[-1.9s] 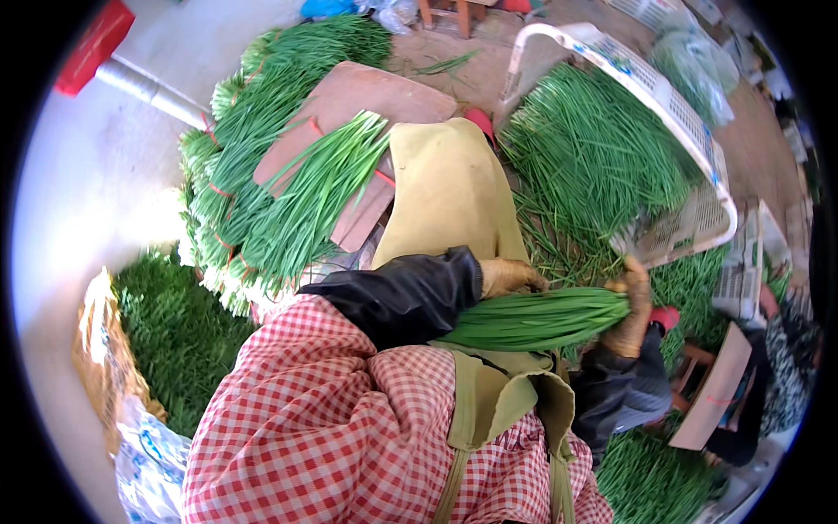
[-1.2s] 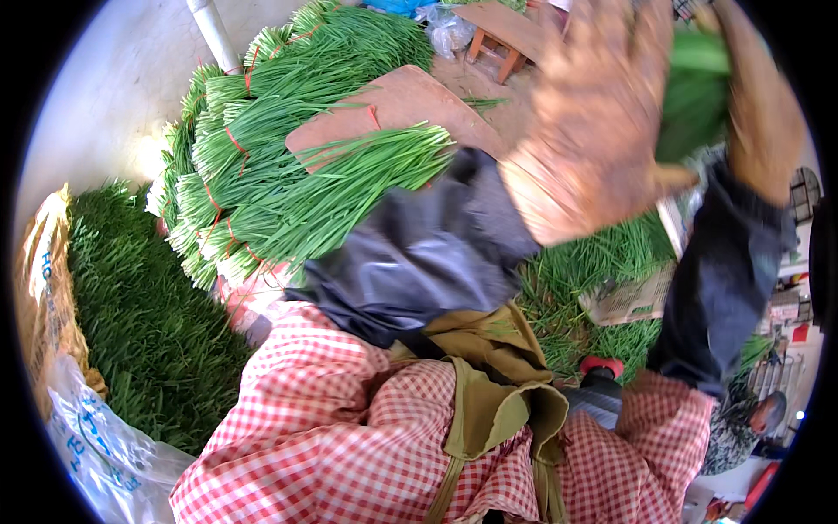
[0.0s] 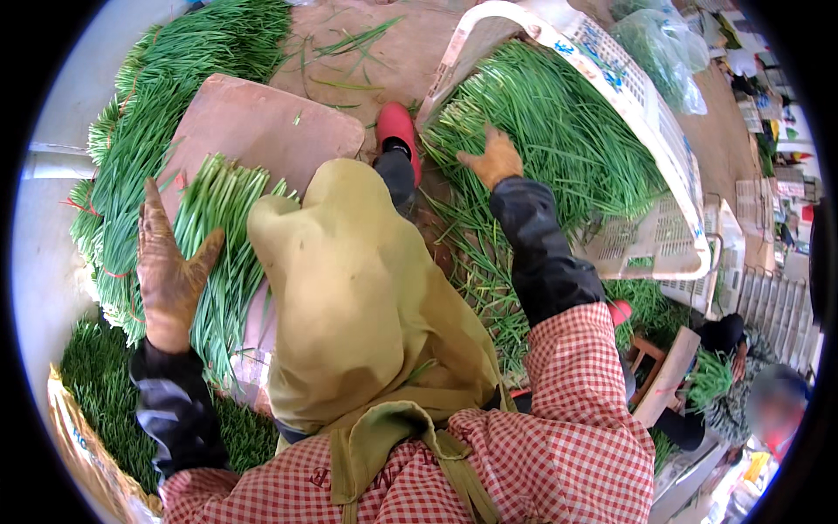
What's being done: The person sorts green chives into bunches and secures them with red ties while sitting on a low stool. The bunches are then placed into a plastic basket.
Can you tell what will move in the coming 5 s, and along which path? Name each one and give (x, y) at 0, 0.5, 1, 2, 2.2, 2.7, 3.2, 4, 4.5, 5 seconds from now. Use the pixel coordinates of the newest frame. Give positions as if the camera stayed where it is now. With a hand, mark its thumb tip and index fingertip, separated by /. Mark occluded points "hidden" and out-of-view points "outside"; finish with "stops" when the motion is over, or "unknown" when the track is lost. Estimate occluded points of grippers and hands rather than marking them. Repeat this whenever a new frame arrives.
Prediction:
handful of green chives: hidden hidden (475, 120) (471, 153) (459, 154) (457, 180) (468, 168) (676, 321) (637, 373) (605, 416)
left hand: (216, 238)/(161, 175) (490, 237)/(485, 174) (488, 241)/(474, 195) (420, 142)/(443, 141) (414, 142)/(436, 142) (422, 162)/(450, 158) (429, 135)/(464, 138) (532, 155)/(535, 129) (665, 413)/(682, 315) (606, 352)/(608, 361)
right hand: (462, 157)/(491, 127) (451, 129)/(472, 92) (471, 130)/(482, 107) (467, 164)/(474, 142) (456, 161)/(462, 135) (453, 188)/(452, 156) (462, 174)/(463, 155) (745, 310)/(746, 294) (724, 309)/(701, 275) (603, 389)/(589, 396)

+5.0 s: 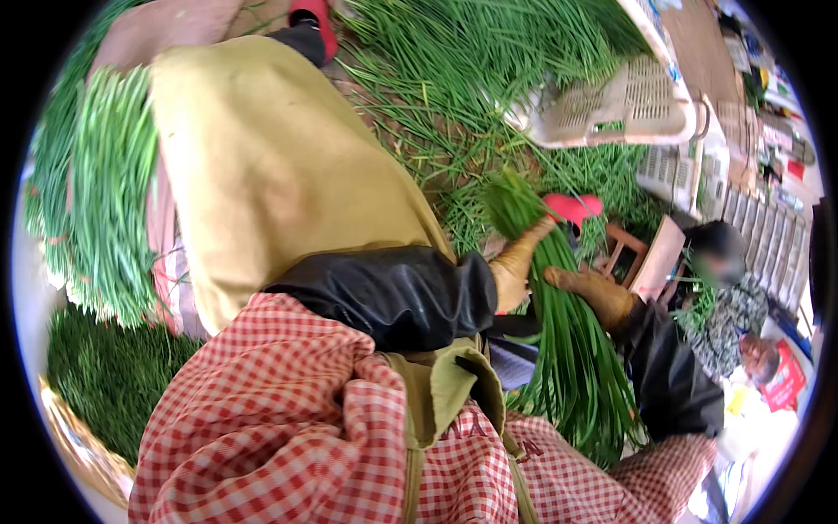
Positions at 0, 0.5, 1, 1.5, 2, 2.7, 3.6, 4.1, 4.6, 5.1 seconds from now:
handful of green chives: (560, 308) (498, 276) (463, 214) (397, 176) (314, 165) (575, 200) (340, 260) (321, 237) (275, 135) (264, 136)
left hand: (552, 220)/(559, 235) (517, 240)/(521, 270) (468, 238)/(466, 232) (251, 215)/(361, 137) (176, 174)/(312, 94) (453, 312)/(420, 293) (293, 369)/(280, 308) (272, 356)/(245, 272) (215, 268)/(201, 185) (209, 269)/(217, 224)
right hand: (553, 269)/(537, 280) (493, 279)/(491, 281) (507, 236)/(460, 215) (515, 128)/(510, 123) (435, 158)/(388, 173) (526, 176)/(463, 144) (506, 180)/(471, 158) (531, 173)/(506, 159) (519, 182)/(523, 173) (256, 366)/(262, 364)

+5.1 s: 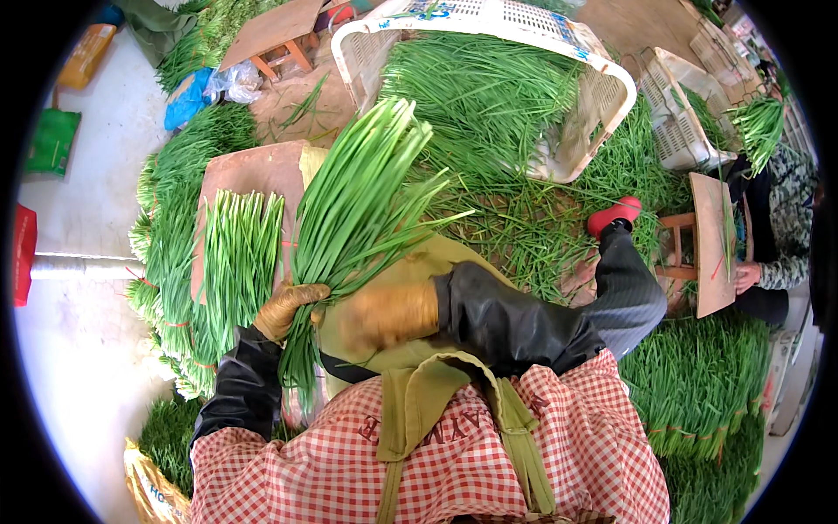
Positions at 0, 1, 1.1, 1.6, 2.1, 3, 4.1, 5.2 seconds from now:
left hand: (325, 291)/(329, 271) (312, 288)/(325, 283) (313, 287)/(326, 280) (317, 294)/(330, 272) (291, 279)/(308, 296) (317, 280)/(323, 282) (327, 293)/(320, 262) (302, 290)/(310, 301)
right hand: (356, 341)/(362, 347) (491, 144)/(488, 153) (445, 143)/(447, 152) (389, 153)/(396, 156) (486, 160)/(486, 155) (474, 194)/(464, 185) (423, 165)/(432, 152) (435, 281)/(425, 283)

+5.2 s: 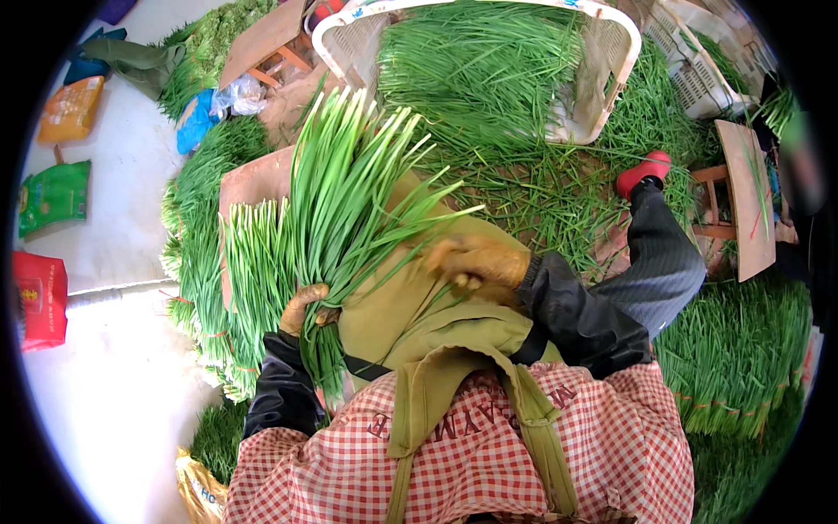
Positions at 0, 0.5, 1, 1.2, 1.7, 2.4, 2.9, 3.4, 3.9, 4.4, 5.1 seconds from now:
large bunch of green chives: (259, 266) (259, 266) (259, 266) (259, 266) (259, 266) (259, 266) (259, 266) (259, 266) (235, 281) (235, 277) (247, 285)
handful of green chives: (347, 210) (411, 116) (499, 250) (507, 252) (495, 264) (481, 256) (301, 296) (278, 286) hidden hidden hidden
left hand: (319, 290)/(329, 300) (358, 205)/(381, 207) (430, 322)/(424, 257) (425, 322)/(440, 254) (465, 230)/(498, 253) (472, 252)/(502, 266) (265, 299)/(303, 289) (225, 376)/(223, 374) (264, 241)/(230, 252) (272, 250)/(237, 251) (289, 264)/(239, 251)
right hand: (448, 267)/(437, 270) (479, 189)/(449, 197) (570, 164)/(521, 142) (575, 157)/(533, 143) (557, 145)/(551, 169) (558, 182)/(528, 138) (274, 132)/(268, 125) (249, 192)/(249, 189) (236, 192)/(245, 195) (280, 249)/(285, 256) (330, 239)/(328, 241)

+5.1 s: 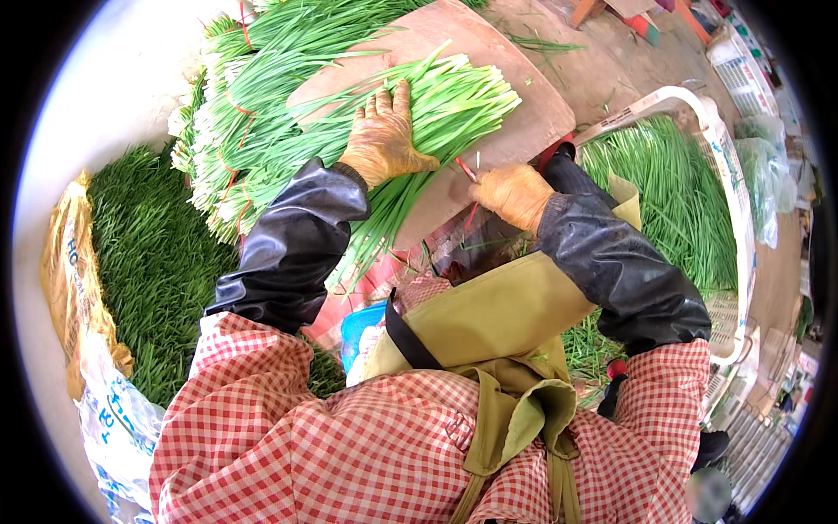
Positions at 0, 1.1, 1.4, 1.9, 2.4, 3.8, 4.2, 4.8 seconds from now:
large bunch of green chives: (399, 151) (369, 120) (369, 120) (369, 120) (369, 120) (418, 145) (420, 156) (431, 151)
red tie: (467, 170) (378, 60) (389, 64) (399, 66) (397, 69) (439, 121) (446, 125) (455, 135)
left hand: (429, 163)/(398, 81) (376, 67)/(379, 58) (397, 72)/(396, 69) (410, 80)/(404, 83) (414, 79)/(411, 82) (427, 95)/(424, 90) (458, 77)/(460, 79) (440, 103)/(442, 67)
right hand: (491, 201)/(486, 197) (406, 74)/(421, 79) (409, 81)/(423, 85) (415, 80)/(425, 80) (413, 74)/(425, 66) (438, 131)/(427, 141) (443, 144)/(429, 150) (440, 147)/(430, 146)

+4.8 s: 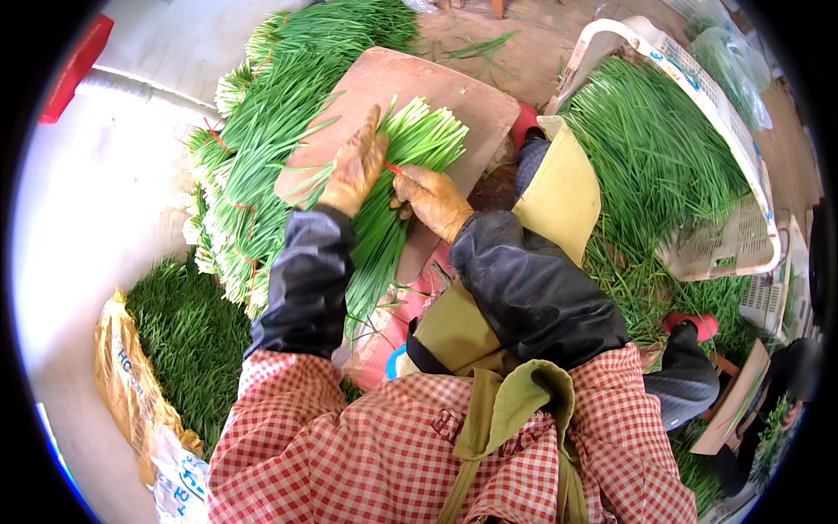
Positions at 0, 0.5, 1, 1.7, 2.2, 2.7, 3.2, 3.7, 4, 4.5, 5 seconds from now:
large bunch of green chives: (390, 190) (363, 189) (372, 210) (384, 91) (420, 131) (412, 133) (413, 137) (416, 132) (420, 107) (337, 47) (422, 112)
red tie: (394, 169) (385, 163) (330, 202) (405, 160) (404, 195) (379, 182) (379, 180) (393, 165) (398, 159) (382, 168) (365, 177)
left hand: (387, 146)/(376, 113) (406, 167)/(360, 140) (429, 290)/(419, 257) (379, 103)/(383, 95) (382, 183)/(345, 137) (377, 203)/(348, 147) (360, 171)/(368, 164) (376, 102)/(362, 119) (402, 106)/(383, 110) (334, 85)/(337, 70) (379, 205)/(348, 132)
right hand: (398, 184)/(392, 185) (392, 189)/(391, 198) (315, 259)/(315, 249) (423, 84)/(416, 81) (421, 173)/(407, 170) (420, 179)/(420, 199) (393, 193)/(413, 187) (436, 173)/(428, 179) (421, 132)/(413, 144) (381, 135)/(378, 122) (384, 185)/(389, 200)

